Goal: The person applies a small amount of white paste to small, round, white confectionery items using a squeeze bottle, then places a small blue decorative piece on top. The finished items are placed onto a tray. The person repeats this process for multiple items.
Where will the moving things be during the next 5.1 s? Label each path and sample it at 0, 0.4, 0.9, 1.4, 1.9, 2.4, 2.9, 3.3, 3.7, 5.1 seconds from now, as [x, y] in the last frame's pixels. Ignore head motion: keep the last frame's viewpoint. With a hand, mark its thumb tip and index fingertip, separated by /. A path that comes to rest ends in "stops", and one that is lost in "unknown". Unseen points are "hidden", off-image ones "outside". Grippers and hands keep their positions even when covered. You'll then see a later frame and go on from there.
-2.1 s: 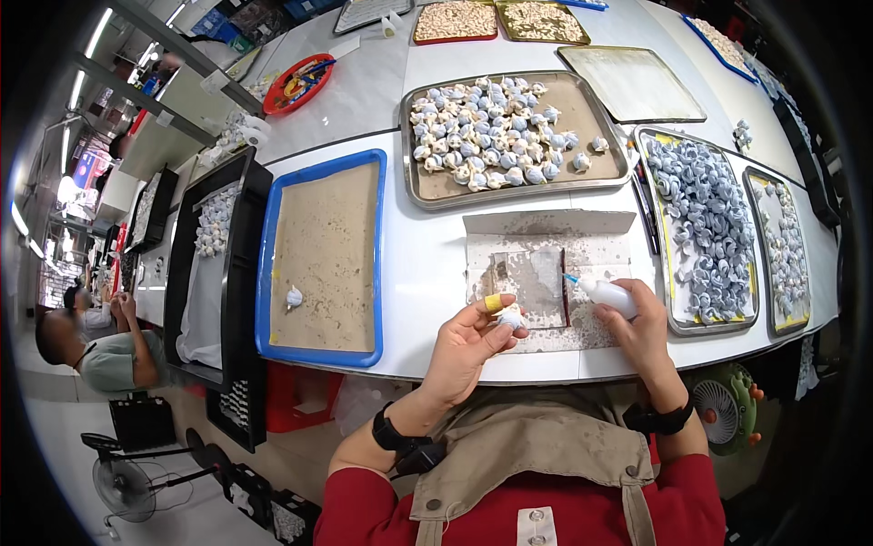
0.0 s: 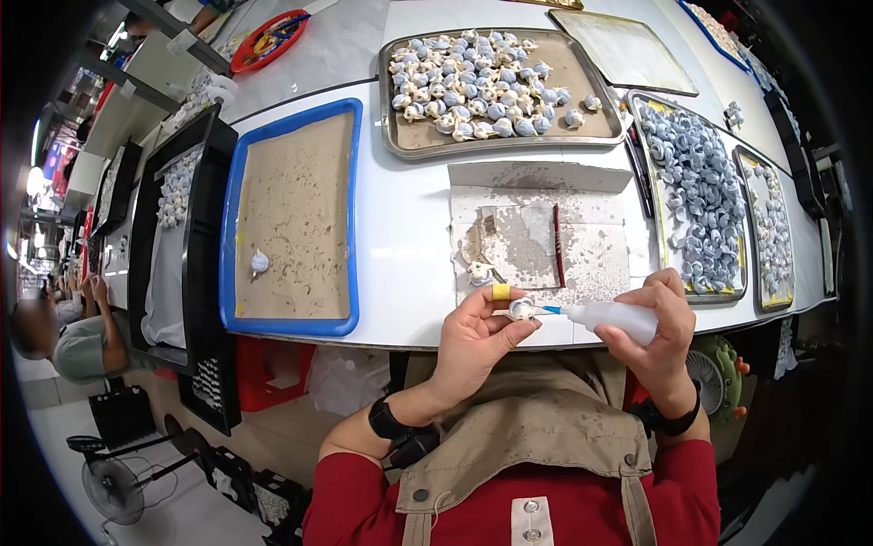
white squeeze bottle with blue nozzle: [617, 321] [615, 317] [609, 266] [606, 246] [606, 246] [606, 246] [606, 246] [606, 246] [606, 246] [595, 244]
small round white figurine: [521, 310] [527, 309] [527, 304] [547, 305] [568, 302] [568, 314] [567, 305] [573, 305] [574, 308] [314, 250]
small blue cap piece: hidden hidden hidden hidden [690, 223] [569, 317] [568, 303] [572, 304] [572, 308] [314, 250]
left hand: [529, 325]/[521, 293] [528, 326]/[521, 293] [515, 319]/[513, 288] [528, 317]/[525, 286] [542, 315]/[542, 279] [560, 332]/[559, 284] [553, 321]/[552, 278] [555, 320]/[557, 285] [553, 327]/[553, 288] [335, 241]/[321, 232]
right hand: [599, 325]/[625, 307] [595, 321]/[621, 303] [599, 270]/[613, 262] [665, 207]/[679, 200] [667, 238]/[677, 214] [574, 326]/[566, 302] [563, 322]/[572, 307] [568, 318]/[574, 306] [563, 322]/[572, 310] [612, 263]/[610, 248]

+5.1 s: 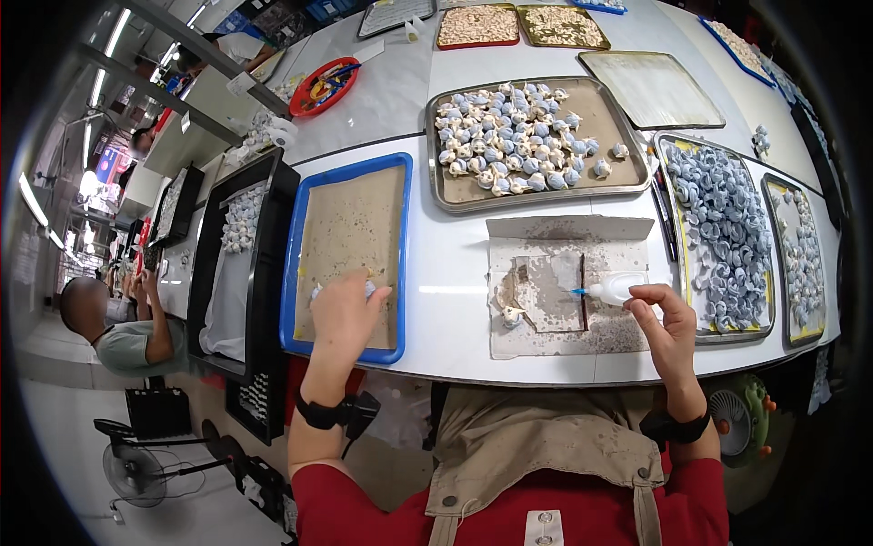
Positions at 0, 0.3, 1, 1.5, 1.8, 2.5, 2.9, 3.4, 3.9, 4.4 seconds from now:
white squeeze bottle with blue nozzle: [617, 289] [623, 290] [622, 300] [633, 367] [621, 371] [625, 360] [628, 306] [622, 297] stops
small round white figurine: [368, 289] [326, 256] stops
small round white figurine: hidden hidden [538, 344] [549, 352] [546, 356] [546, 351] [545, 352] [571, 360] [574, 347] [561, 350]
small blue cap piece: [368, 289] [326, 256] stops
small blue cap piece: hidden hidden hidden hidden hidden hidden hidden hidden [663, 282] [563, 347]
left hand: [387, 282]/[375, 274] [461, 177]/[456, 162] [539, 355]/[544, 325] [553, 367]/[553, 336] [549, 370]/[550, 336] [548, 363]/[550, 335] [534, 354]/[549, 332] [561, 363]/[580, 342] [566, 347]/[579, 329] [560, 351]/[570, 330]
right hand: [632, 307]/[631, 293] [644, 292]/[647, 283] [615, 314]/[630, 293] [618, 373]/[642, 353] [607, 374]/[632, 360] [612, 364]/[632, 349] [624, 307]/[638, 297] [695, 246]/[694, 223] [658, 298]/[665, 271] [564, 366]/[574, 337]

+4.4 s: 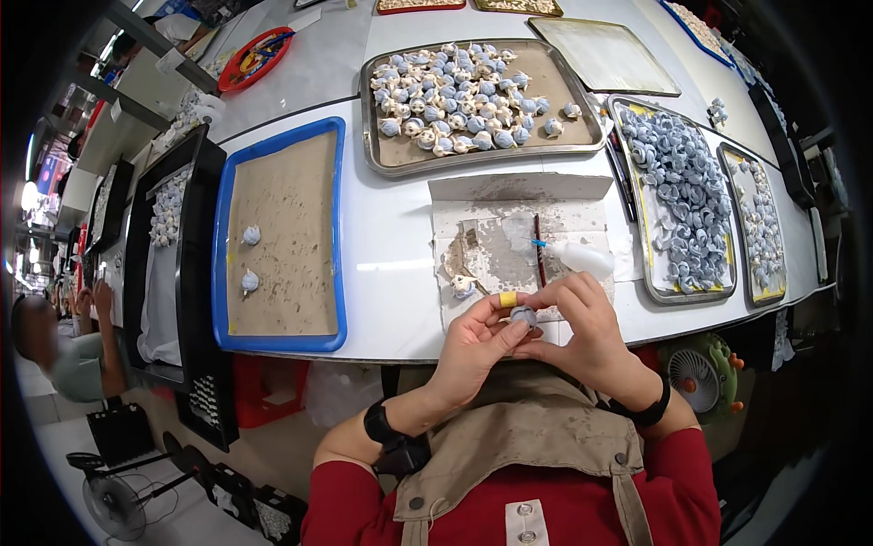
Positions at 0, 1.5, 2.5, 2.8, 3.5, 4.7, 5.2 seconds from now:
white squeeze bottle with blue nozzle: [584, 258] [584, 258] [584, 258] [581, 259] [606, 323] [605, 325] [590, 249]
small round white figurine: [522, 319] [546, 364] hidden hidden [316, 279] stops
small round white figurine: hidden hidden hidden [388, 156] [510, 319] [509, 325] [509, 327]
small blue cap piece: [524, 317] [548, 366] hidden hidden hidden hidden hidden
left hand: [521, 321]/[529, 297] [550, 378]/[563, 346] [410, 134]/[422, 114] [401, 167]/[391, 136] [518, 338]/[514, 300] [517, 339]/[515, 305] [510, 343]/[515, 309]
right hand: [526, 337]/[535, 305] [548, 384]/[534, 337] [605, 272]/[606, 254] [579, 275]/[597, 231] [593, 329]/[612, 306] [587, 328]/[611, 307] [614, 249]/[619, 242]

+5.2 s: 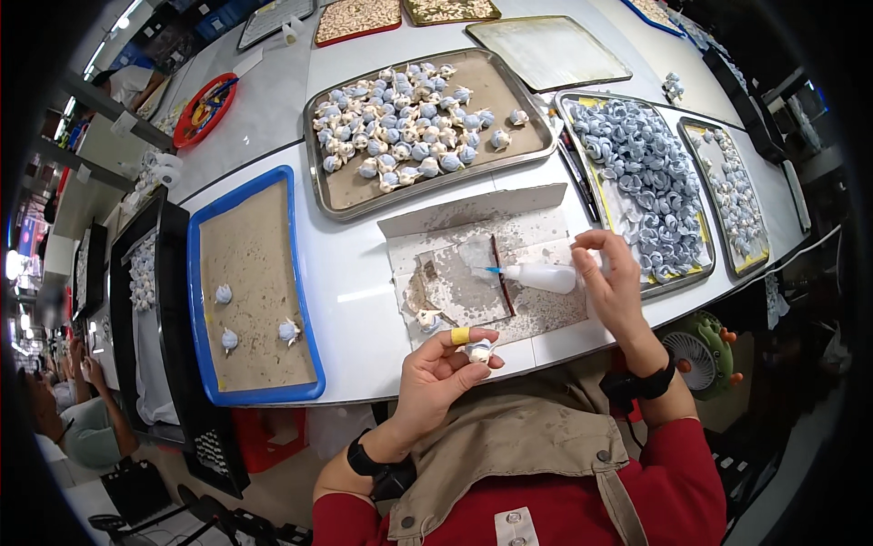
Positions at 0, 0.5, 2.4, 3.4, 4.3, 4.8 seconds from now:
small round white figurine: [479, 352] [487, 350] [506, 345] [520, 381] [312, 342] [229, 316]
small blue cap piece: hidden [617, 207] [505, 344] [522, 383] hidden hidden
left hand: [483, 368]/[483, 334] [498, 362]/[497, 329] [510, 356]/[507, 320] [524, 398]/[530, 363] [438, 329]/[435, 313] [311, 204]/[302, 189]
right hand: [579, 253]/[583, 245] [627, 215]/[621, 199] [524, 357]/[527, 351] [522, 403]/[499, 354] [527, 333]/[517, 313] [565, 251]/[563, 228]

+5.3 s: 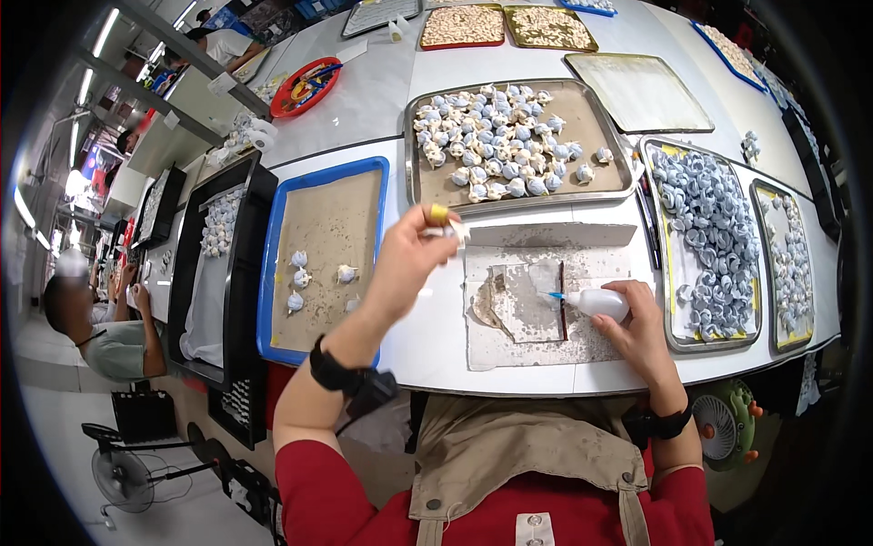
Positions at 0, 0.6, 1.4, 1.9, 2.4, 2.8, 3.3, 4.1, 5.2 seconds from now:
white squeeze bottle with blue nozzle: [600, 303] [626, 360] [609, 381] [605, 372] [610, 312] [605, 294] stops
small round white figurine: [457, 232] [537, 357] [527, 365] [526, 362] [528, 376] [550, 369] [552, 360] [553, 365] [570, 410]
small blue cap piece: hidden hidden hidden hidden hidden [681, 285] [554, 360] [552, 364] [567, 409]
left hand: [458, 237]/[456, 221] [542, 368]/[543, 337] [536, 377]/[534, 348] [533, 372]/[532, 348] [523, 382]/[536, 361] [546, 375]/[557, 352] [551, 378]/[552, 334] [552, 378]/[561, 347] [563, 422]/[579, 392]
right hand: [599, 315]/[611, 287] [621, 362]/[635, 344] [593, 382]/[619, 365] [593, 374]/[618, 358] [633, 303]/[639, 293] [684, 297]/[679, 274] [558, 372]/[563, 346] [569, 372]/[577, 361] [561, 428]/[553, 383]

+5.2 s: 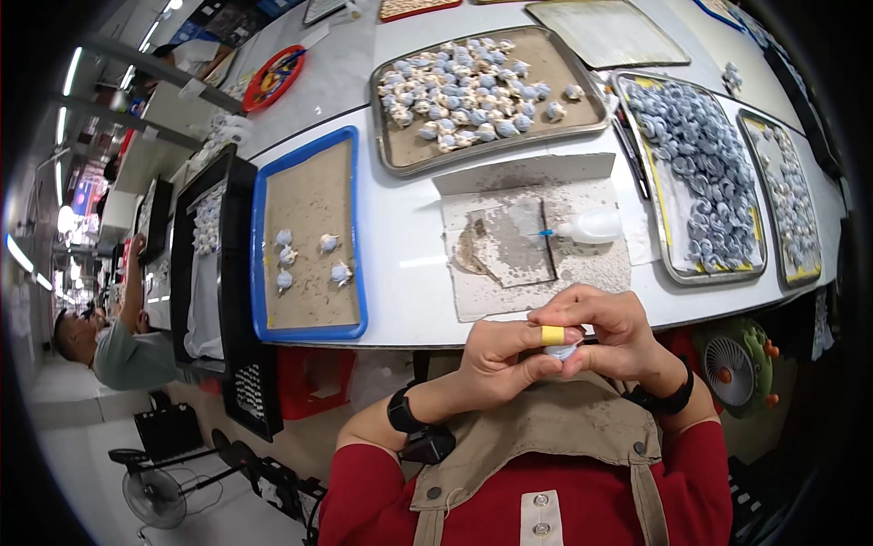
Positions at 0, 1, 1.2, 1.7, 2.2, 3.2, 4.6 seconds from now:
white squeeze bottle with blue nozzle: [592, 227] [592, 227] [592, 227] [601, 260] [601, 317] [600, 295] [576, 251]
small round white figurine: [561, 349] [317, 217] stops
small round white figurine: hidden hidden [416, 182] [517, 295] [517, 308] [508, 300] [558, 283]
left hand: [557, 366]/[572, 332] [427, 136]/[425, 116] [425, 192]/[424, 167] [520, 306]/[520, 274] [524, 320]/[518, 286] [508, 309]/[507, 284] [563, 313]/[560, 265]
right hand: [556, 372]/[540, 323] [615, 252]/[611, 244] [613, 224]/[614, 198] [595, 275]/[608, 249] [587, 324]/[613, 300] [587, 302]/[610, 278] [600, 287]/[592, 291]

